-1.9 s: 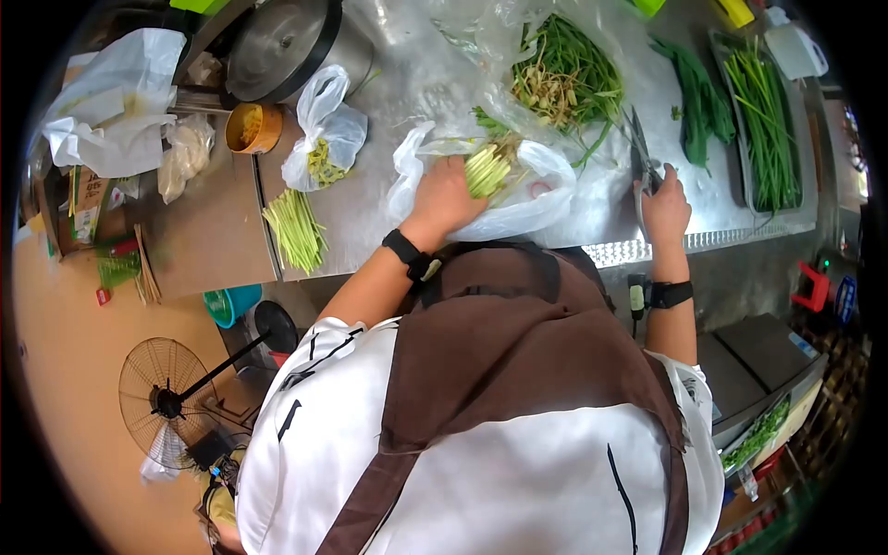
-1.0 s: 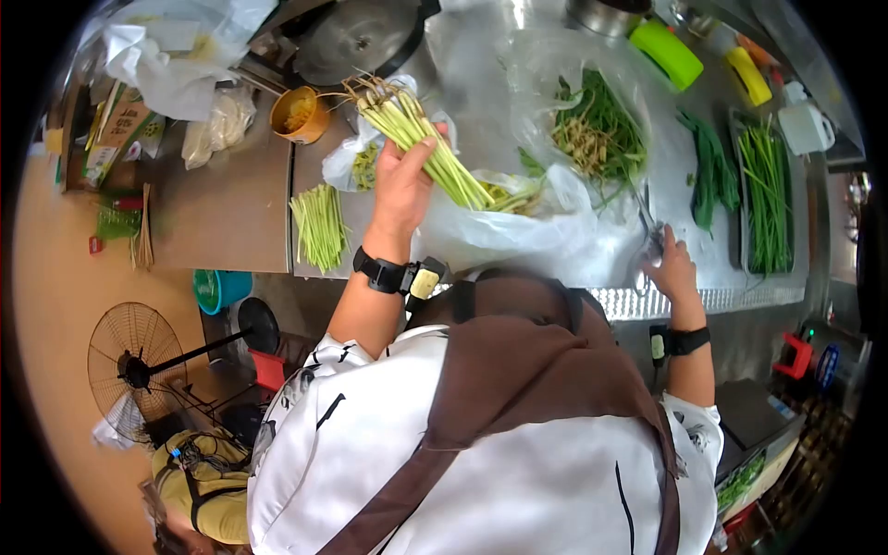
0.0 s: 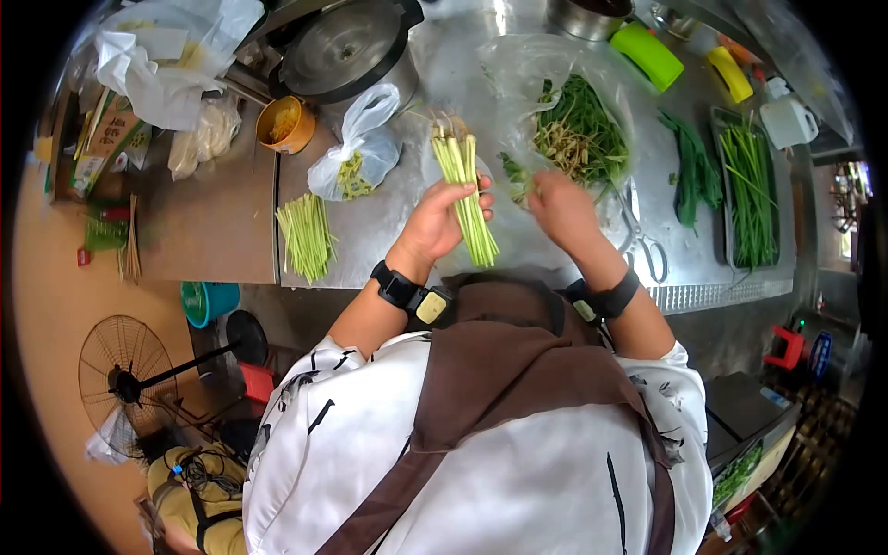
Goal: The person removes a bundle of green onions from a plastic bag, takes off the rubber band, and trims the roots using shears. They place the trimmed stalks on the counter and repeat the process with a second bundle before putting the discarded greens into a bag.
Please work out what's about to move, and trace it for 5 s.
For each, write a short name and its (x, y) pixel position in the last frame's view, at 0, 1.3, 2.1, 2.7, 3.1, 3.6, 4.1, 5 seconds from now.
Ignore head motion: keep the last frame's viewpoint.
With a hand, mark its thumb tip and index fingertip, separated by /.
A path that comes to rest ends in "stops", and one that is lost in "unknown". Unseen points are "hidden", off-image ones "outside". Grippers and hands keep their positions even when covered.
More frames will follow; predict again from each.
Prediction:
bundle of pale green stalks: (463, 194) (504, 224) (511, 232) (521, 238) (529, 239) (524, 234) (516, 205) (524, 206)
left hand: (469, 183)/(480, 172) (504, 211)/(523, 200) (523, 226)/(540, 219) (515, 212)/(543, 218) (531, 224)/(550, 212) (546, 241)/(547, 220) (518, 227)/(501, 211) (525, 231)/(513, 217)
right hand: (539, 184)/(544, 174) (519, 192)/(521, 193) (527, 181)/(528, 176) (547, 183)/(542, 176) (559, 171)/(553, 166) (554, 170)/(545, 164) (539, 182)/(531, 167) (550, 182)/(547, 168)

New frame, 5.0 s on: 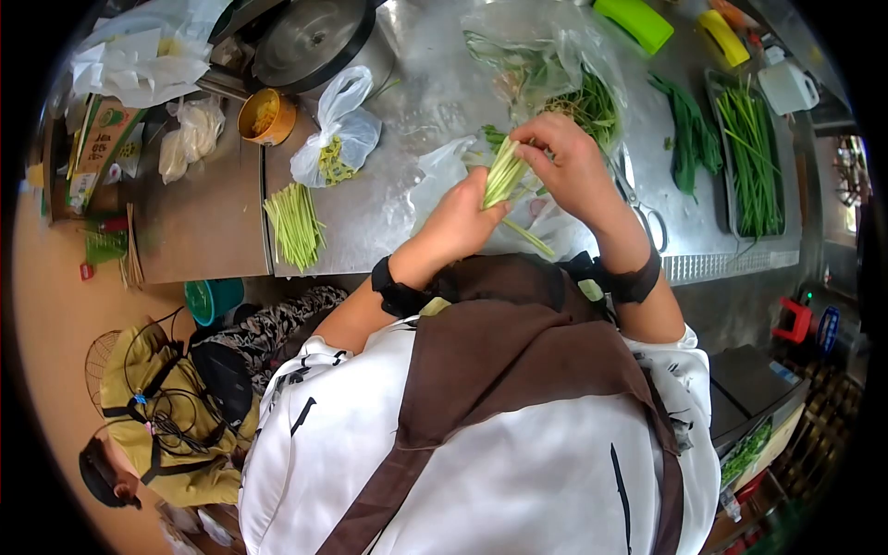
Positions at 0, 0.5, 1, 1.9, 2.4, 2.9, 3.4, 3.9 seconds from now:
bundle of pale green stalks: (502, 176) (530, 181) (490, 115) (538, 136) (537, 137) (548, 135) (538, 137) (527, 135)
metal kitchen shears: (638, 208) (638, 208) (638, 200) (637, 203) (673, 212) (643, 169) (617, 141) (596, 129)
left hand: (506, 203)/(493, 189) (552, 190)/(554, 178) (512, 111)/(501, 110) (559, 131)/(562, 127) (559, 126)/(557, 130) (571, 126)/(575, 130) (567, 129)/(569, 131) (552, 125)/(554, 129)
right hand: (526, 149)/(522, 135) (649, 162)/(649, 158) (638, 213)/(644, 199) (638, 226)/(655, 201) (668, 232)/(669, 215) (633, 188)/(628, 164) (608, 153)/(602, 139) (584, 134)/(590, 141)

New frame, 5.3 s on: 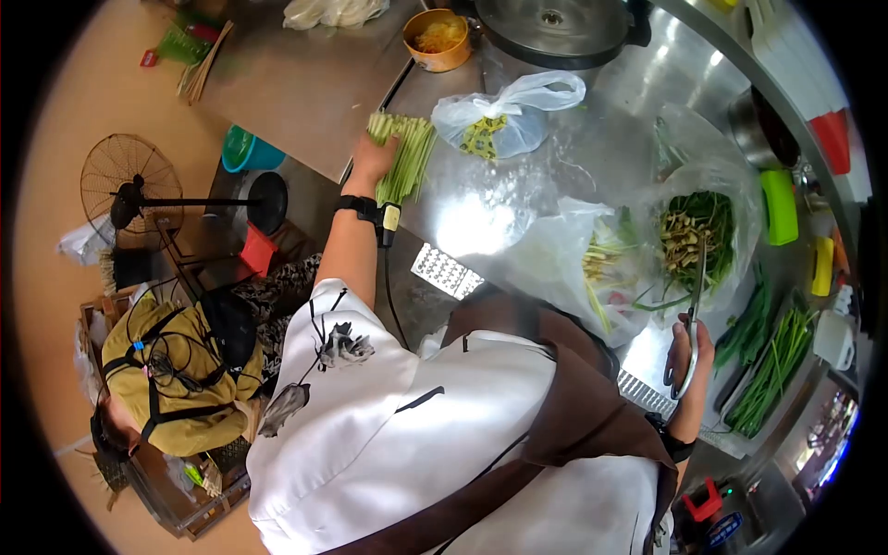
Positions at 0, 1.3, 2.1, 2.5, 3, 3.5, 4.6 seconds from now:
bundle of pale green stalks: (599, 266) (600, 266) (597, 264) (584, 245) (585, 205) (612, 293) (613, 286)
metal kitchen shears: (692, 319) (696, 341) stops
left hand: (393, 136)/(367, 129) (571, 273)/(570, 255) (570, 280)/(575, 253) (565, 251)/(568, 236) (599, 231)/(609, 217) (625, 311)/(642, 299) (626, 290)/(648, 269)
right hand: (678, 320)/(679, 316) (698, 351)/(714, 346) (619, 302)/(623, 300) (628, 304)/(635, 297) (624, 308)/(626, 304) (671, 293)/(668, 291) (637, 285)/(643, 273)

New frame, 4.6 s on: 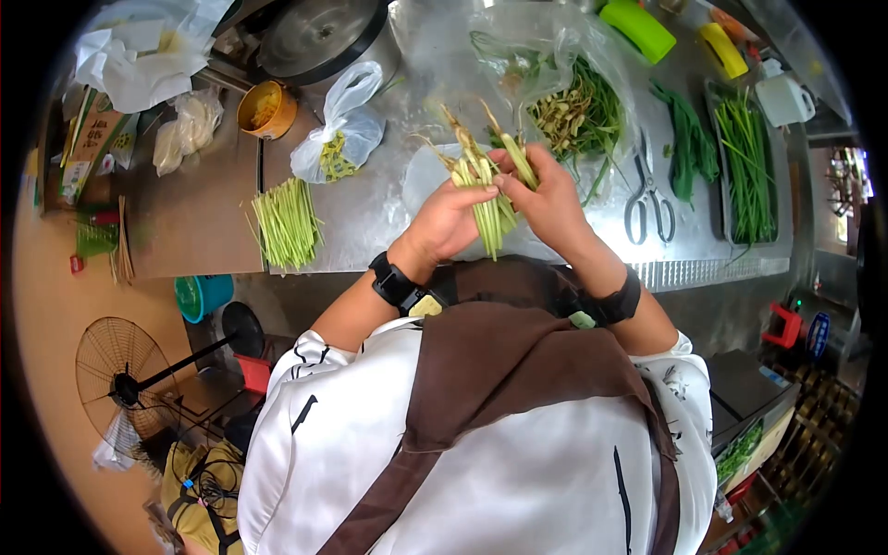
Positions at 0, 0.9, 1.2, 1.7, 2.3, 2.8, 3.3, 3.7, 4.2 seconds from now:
bundle of pale green stalks: (484, 191) (497, 188) (508, 182) (532, 183) (502, 185) (531, 183) (643, 207) (676, 229) (632, 191)
white plastic bag with yellow label: (458, 194) (458, 194) (458, 194) (458, 194) (458, 194) (458, 194) (458, 194) (458, 194) (509, 195)
left hand: (495, 185)/(508, 155) (495, 183)/(506, 182) (511, 199)/(515, 197) (497, 184)/(510, 173) (505, 214)/(522, 182) (484, 161)/(504, 155) (555, 167)/(565, 181) (561, 90)/(559, 97) (474, 206)/(473, 203)
right hand: (501, 174)/(503, 161) (522, 171)/(517, 166) (504, 165)/(508, 161) (525, 159)/(527, 157) (485, 192)/(489, 182) (511, 173)/(505, 168) (649, 183)/(636, 180) (679, 209)/(670, 207) (629, 176)/(620, 186)

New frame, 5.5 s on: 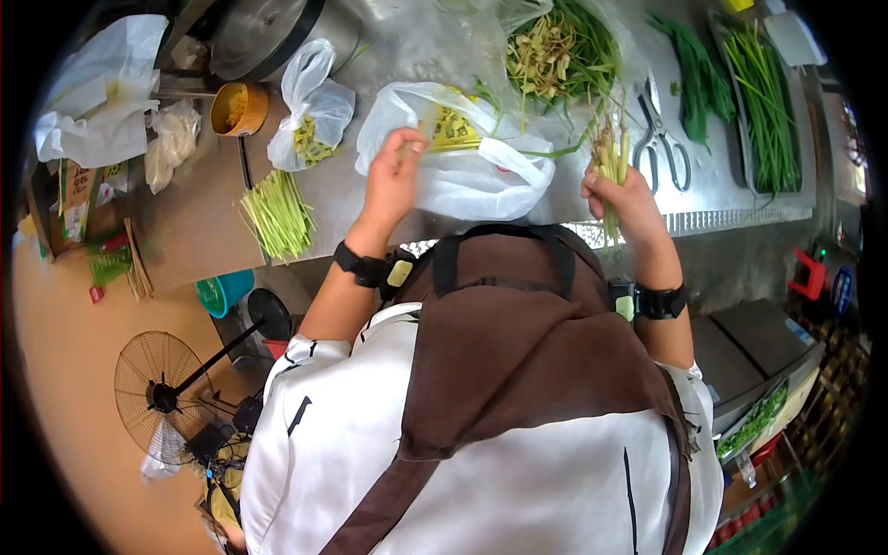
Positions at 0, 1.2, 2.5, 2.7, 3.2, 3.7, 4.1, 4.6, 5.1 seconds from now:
bundle of pale green stalks: (609, 169) (498, 108) (495, 132) (526, 129) (430, 116) (460, 108) (465, 111) (442, 126) (492, 91)
white plastic bag with yellow label: (458, 153) (434, 142) (434, 142) (436, 144) (431, 156) (424, 155) (431, 151) (424, 156) (427, 161)
left hand: (419, 143)/(424, 137) (396, 136)/(416, 135) (418, 132)/(444, 130) (422, 148)/(413, 135) (434, 160)/(385, 134) (419, 163)/(379, 141) (426, 165)/(391, 135) (423, 173)/(384, 136) (410, 184)/(368, 151)
right hand: (589, 175)/(589, 174) (472, 130)/(477, 125) (462, 139)/(468, 143) (498, 125)/(500, 129) (441, 130)/(442, 119) (458, 136)/(463, 130) (453, 135)/(459, 129) (463, 131)/(463, 124) (490, 112)/(500, 99)

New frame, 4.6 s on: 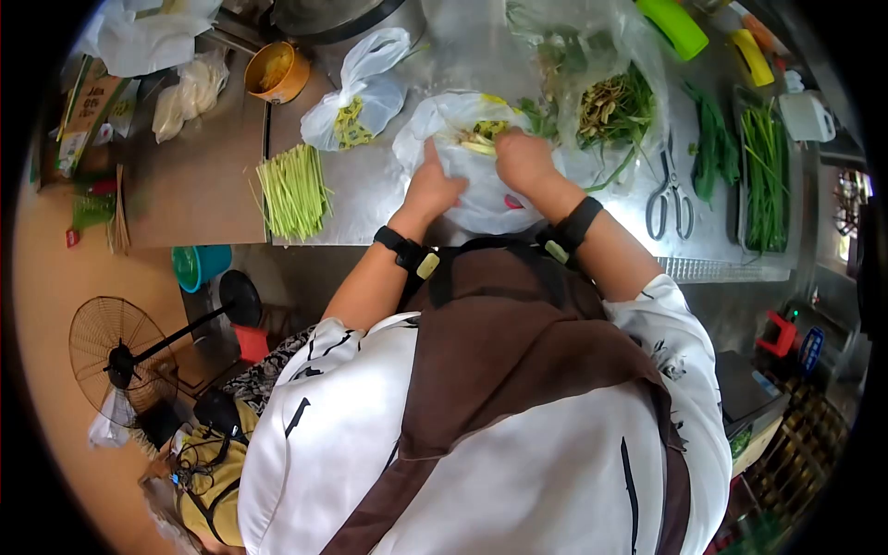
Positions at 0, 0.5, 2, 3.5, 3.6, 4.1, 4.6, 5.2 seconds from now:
bundle of pale green stalks: (488, 140) (547, 119) (500, 152) (710, 155) (718, 152) (722, 145) (721, 147) (705, 149)
white plastic bag with yellow label: (469, 164) (471, 170) (466, 169) (606, 56) (583, 49) (578, 62) stops
left hand: (463, 180)/(429, 136) (449, 188)/(411, 147) (463, 207)/(434, 154) (626, 71)/(622, 71) (605, 49)/(601, 52) (634, 61)/(617, 48) (552, 134)/(510, 89) (512, 114)/(505, 84)
right hand: (508, 149)/(508, 143) (542, 138)/(552, 128) (512, 167)/(513, 155) (693, 143)/(692, 145) (696, 145)/(695, 146) (700, 135)/(700, 137) (698, 141)/(700, 141) (682, 141)/(684, 141)

